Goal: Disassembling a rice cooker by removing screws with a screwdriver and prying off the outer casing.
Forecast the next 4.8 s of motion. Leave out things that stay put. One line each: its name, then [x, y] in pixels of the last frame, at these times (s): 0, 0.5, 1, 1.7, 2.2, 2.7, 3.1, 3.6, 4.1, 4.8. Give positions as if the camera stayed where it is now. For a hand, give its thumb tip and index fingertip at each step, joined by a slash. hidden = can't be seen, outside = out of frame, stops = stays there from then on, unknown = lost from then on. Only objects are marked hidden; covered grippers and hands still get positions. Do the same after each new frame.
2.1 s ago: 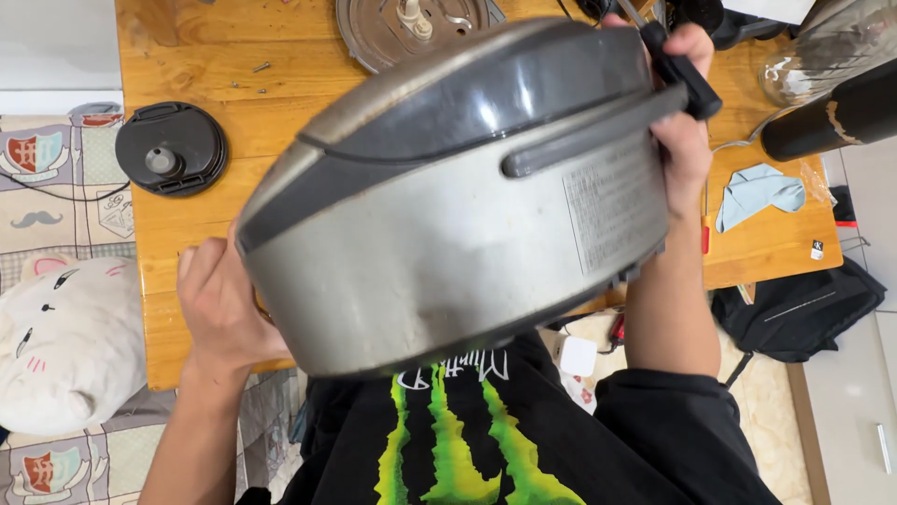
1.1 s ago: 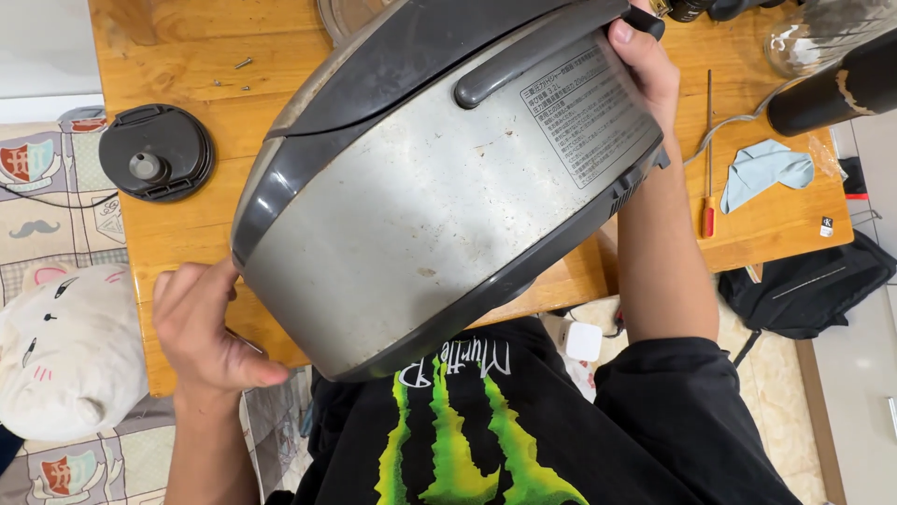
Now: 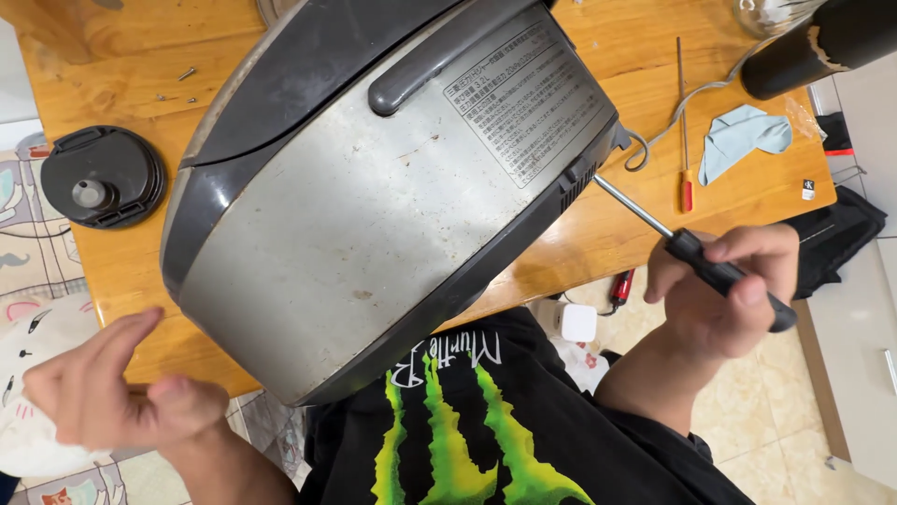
black-handled screwdriver: [694, 252] [648, 209] [645, 202] [629, 208] [636, 205] stops
thin metal rod: hidden hidden [152, 384] [336, 209] [333, 205] stops
left hand: [153, 378]/[153, 315] [172, 287]/[184, 341] [195, 396]/[161, 283] [414, 126]/[303, 178] [397, 125]/[319, 193] [398, 128]/[310, 200] [397, 128]/[309, 201] [395, 128]/[313, 202] [400, 129]/[308, 205] [401, 131]/[301, 206]
right hand: [749, 281]/[723, 260] [652, 230]/[695, 236] [700, 215]/[676, 209] [608, 212]/[641, 208] [621, 211]/[653, 204] [622, 210]/[648, 202] [621, 211]/[650, 200] [621, 196]/[640, 211] [647, 202]/[646, 188] [619, 200]/[633, 209]

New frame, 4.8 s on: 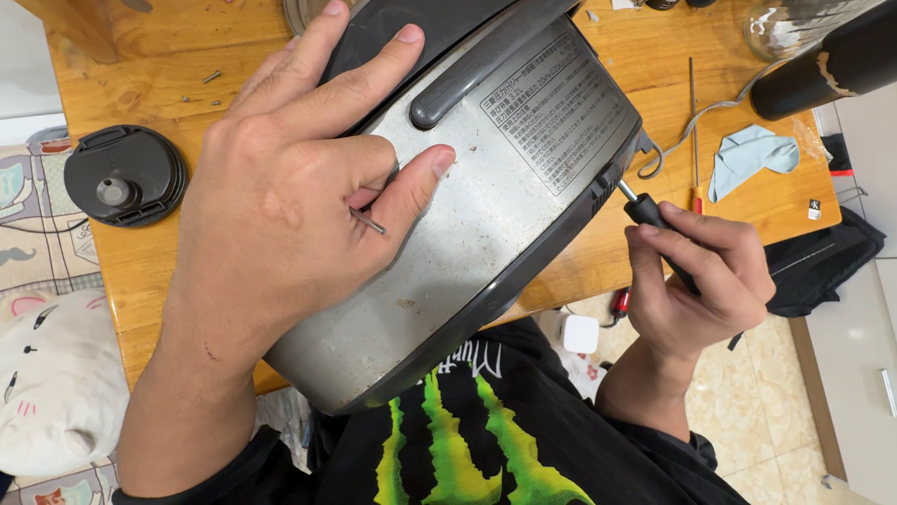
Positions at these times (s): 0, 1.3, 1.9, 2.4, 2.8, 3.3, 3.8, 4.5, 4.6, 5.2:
right hand: [637, 219]/[651, 229] [635, 221]/[655, 228] [636, 217]/[655, 228] [636, 217]/[653, 230] [635, 217]/[651, 229] [637, 218]/[655, 230] [636, 219]/[654, 232] [638, 219]/[655, 230] [638, 219]/[655, 231] [656, 223]/[663, 203]

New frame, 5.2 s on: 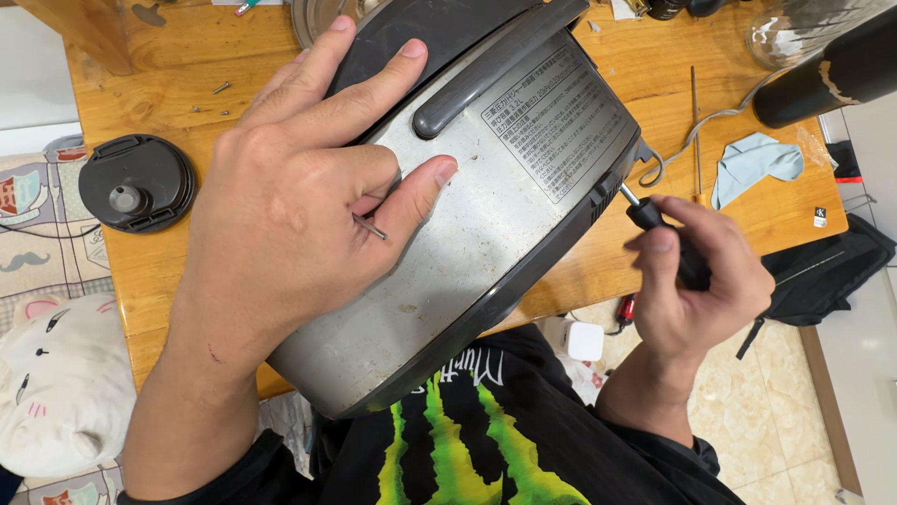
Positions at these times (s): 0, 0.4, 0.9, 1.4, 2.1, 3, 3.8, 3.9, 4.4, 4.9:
silver and gray rice cooker: [418, 203] [418, 202] [417, 200] [414, 202] [381, 189] stops
black-handled screwdriver: [652, 222] [647, 223] [644, 216] [655, 216] [638, 199] stops
left hand: [443, 162]/[352, 221] [443, 160]/[352, 223] [444, 157]/[350, 224] [438, 163]/[348, 225] [402, 166]/[338, 208] [398, 161]/[340, 208] [396, 161]/[343, 204] [396, 160]/[339, 205] stops
right hand: [656, 228]/[664, 209] [636, 224]/[660, 208] [636, 212]/[656, 210] [646, 218]/[666, 226] [656, 208]/[689, 215] [676, 209]/[697, 215] [677, 211]/[701, 224] [659, 214]/[696, 224] [665, 212]/[698, 220] [680, 211]/[699, 216]

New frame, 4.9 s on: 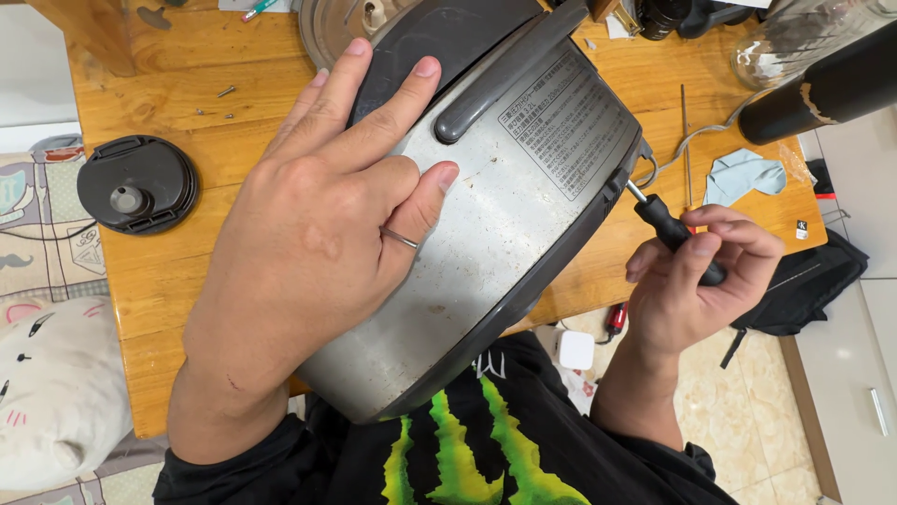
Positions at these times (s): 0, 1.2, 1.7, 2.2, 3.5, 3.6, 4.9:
black-handled screwdriver: [662, 220] [655, 221] [648, 226] [666, 243] [699, 401] [710, 397] [776, 328]
thin metal rod: [399, 237] [394, 240] [391, 241] [391, 243] [311, 221] [302, 219] hidden
left hand: [447, 179]/[380, 223] [444, 176]/[378, 223] [445, 175]/[377, 223] [446, 177]/[378, 225] [539, 294]/[432, 273] [585, 396]/[488, 325] [309, 24]/[292, 25]
right hand: [703, 232]/[720, 236] [673, 231]/[709, 239] [664, 232]/[694, 242] [664, 260]/[706, 268] [757, 445]/[792, 447] [773, 443]/[806, 440] [786, 373]/[828, 371]

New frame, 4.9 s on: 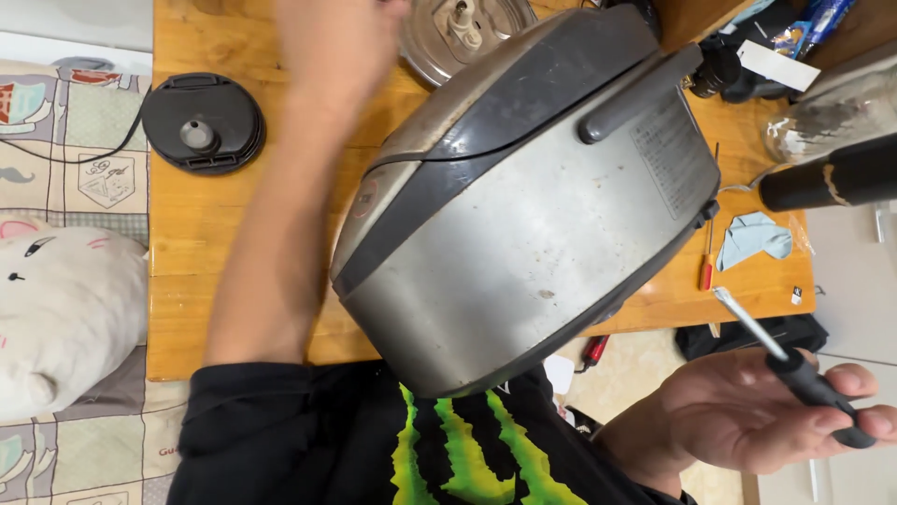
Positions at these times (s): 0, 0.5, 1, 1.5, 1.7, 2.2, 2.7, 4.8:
silver and gray rice cooker: [530, 210] [577, 231] [604, 247] [606, 246] [601, 243] [594, 242] [593, 243] [563, 255]
black-handled screwdriver: [792, 369] [746, 335] [749, 327] [736, 326] [730, 322] [723, 315] [722, 311] hidden
thin metal rod: hidden hidden hidden hidden [272, 4] [279, 49] [263, 70] [449, 43]
left hand: [398, 2]/[383, 0] [495, 76]/[491, 84] [447, 46]/[445, 44] [376, 26]/[385, 32] [270, 3]/[253, 13] [274, 60]/[261, 75] [300, 74]/[291, 78] [398, 45]/[419, 61]
right hand: [797, 411]/[835, 414] [734, 375]/[745, 401] [721, 380]/[738, 405] [718, 387]/[732, 400] [712, 384]/[721, 391] [710, 367]/[725, 387] [709, 381]/[717, 385] unknown

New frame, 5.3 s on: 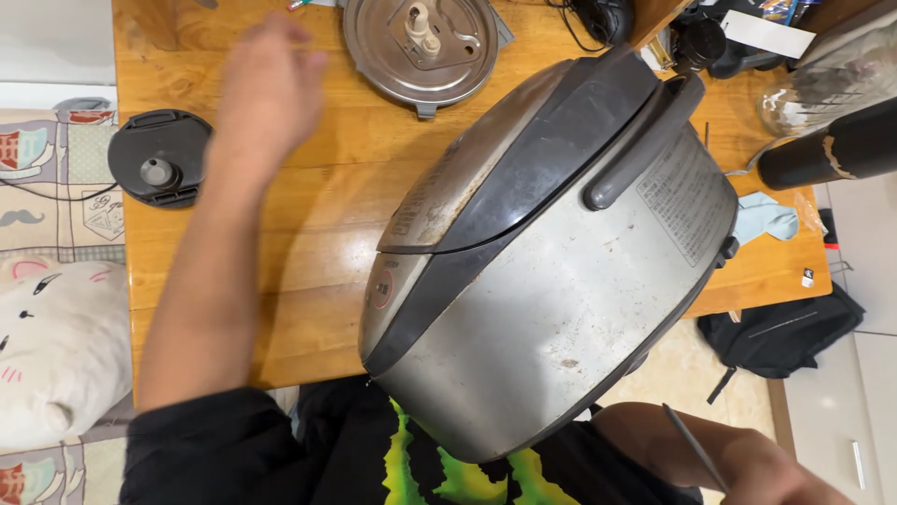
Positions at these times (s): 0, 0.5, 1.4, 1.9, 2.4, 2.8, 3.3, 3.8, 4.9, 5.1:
silver and gray rice cooker: [549, 257] [549, 257] [543, 253] [532, 221] [505, 219] [504, 223] [515, 233] [524, 234] [518, 232] [517, 231]
black-handled screwdriver: hidden [695, 431] [643, 400] [645, 373] [702, 497] [669, 455] [605, 403] stops
left hand: [313, 56]/[301, 42] [195, 65]/[185, 79] [227, 123]/[215, 98] [514, 440]/[475, 386] [510, 430]/[466, 377] [509, 433]/[459, 383] [508, 438]/[461, 388] [513, 434]/[468, 390] [510, 433]/[464, 387] [510, 432]/[460, 386]

